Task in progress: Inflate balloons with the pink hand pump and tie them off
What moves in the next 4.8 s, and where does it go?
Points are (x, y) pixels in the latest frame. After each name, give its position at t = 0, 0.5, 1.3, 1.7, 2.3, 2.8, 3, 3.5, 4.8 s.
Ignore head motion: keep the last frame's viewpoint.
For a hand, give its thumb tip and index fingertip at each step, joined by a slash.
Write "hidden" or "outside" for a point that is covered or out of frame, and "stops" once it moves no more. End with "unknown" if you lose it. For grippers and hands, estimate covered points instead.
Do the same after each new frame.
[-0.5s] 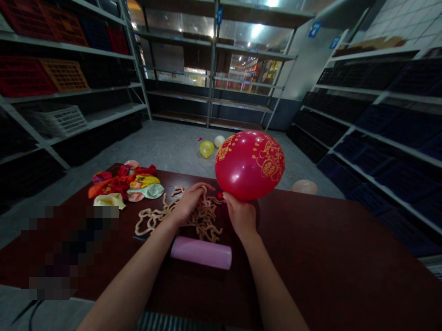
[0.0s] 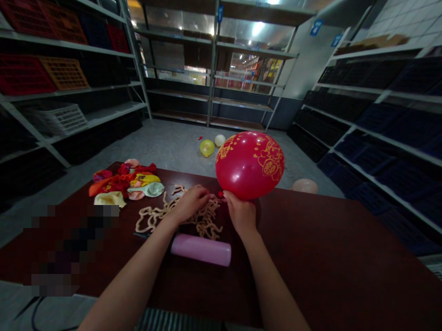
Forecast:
red inflated balloon with gold print: (250, 165) (253, 165) (252, 165) (238, 163) (226, 166) (234, 170) (229, 169) (234, 154) (229, 148)
short beige string piece: (212, 196) (215, 199) (211, 182) (219, 199) (223, 195) (224, 191) (223, 198) (218, 190) (227, 201)
left hand: (213, 194)/(210, 201) (212, 194)/(210, 198) (214, 185)/(213, 183) (217, 192)/(224, 196) (221, 196)/(226, 191) (216, 195)/(222, 191) (218, 198)/(225, 192) (214, 184)/(214, 182) (224, 191)/(224, 192)
right hand: (227, 197)/(224, 192) (229, 194)/(226, 190) (229, 194)/(227, 189) (223, 196)/(219, 193) (222, 196)/(220, 195) (223, 195)/(215, 185) (232, 190)/(220, 180) (228, 192)/(218, 203) (235, 190)/(235, 199)

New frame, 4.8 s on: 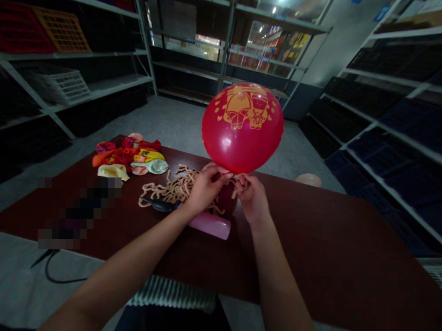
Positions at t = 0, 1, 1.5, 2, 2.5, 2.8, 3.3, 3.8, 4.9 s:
red inflated balloon with gold print: (242, 127) (219, 144) (240, 140) (235, 141) (248, 150) (245, 149) (233, 147) (238, 147) (231, 143)
short beige string piece: (234, 185) (230, 187) (234, 184) (222, 184) (219, 181) (223, 186) (223, 181) (230, 174) (238, 182)
left hand: (231, 174)/(231, 175) (229, 176)/(230, 179) (229, 183)/(236, 177) (225, 173)/(221, 173) (227, 169)/(220, 173) (233, 177)/(226, 179) (230, 171)/(224, 165) (228, 170)/(235, 178) (233, 178)/(238, 173)
right hand: (243, 174)/(243, 184) (236, 176)/(235, 190) (239, 175)/(233, 184) (230, 178)/(228, 179) (231, 179)/(226, 179) (226, 181)/(223, 178) (221, 180)/(220, 181) (229, 177)/(225, 176) (237, 178)/(232, 175)

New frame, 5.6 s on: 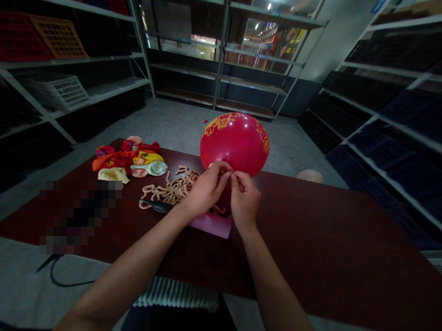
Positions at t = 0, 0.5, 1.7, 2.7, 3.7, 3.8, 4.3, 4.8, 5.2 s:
red inflated balloon with gold print: (234, 144) (226, 142) (231, 144) (233, 146) (231, 147) (228, 147) (234, 147) (230, 145) (240, 145)
left hand: (228, 174)/(231, 171) (230, 176)/(233, 175) (227, 176)/(228, 174) (227, 174)/(229, 172) (233, 183)/(236, 180) (232, 183)/(237, 179) (233, 184)/(245, 168) (232, 176)/(230, 178) (224, 167)/(222, 172)
right hand: (234, 175)/(231, 174) (237, 176)/(232, 175) (234, 179)/(230, 174) (228, 178)/(226, 175) (235, 177)/(231, 184) (236, 176)/(232, 186) (234, 176)/(235, 184) (230, 178)/(228, 180) (226, 179)/(224, 182)

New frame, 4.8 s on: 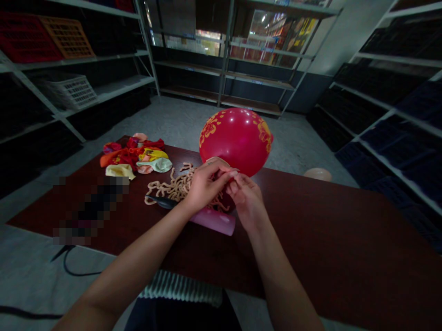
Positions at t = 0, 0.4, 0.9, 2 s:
red inflated balloon with gold print: (235, 142) (246, 142) stops
left hand: (236, 173)/(235, 175) (229, 163)/(227, 169) (228, 165)/(222, 170) (233, 178)/(231, 169)

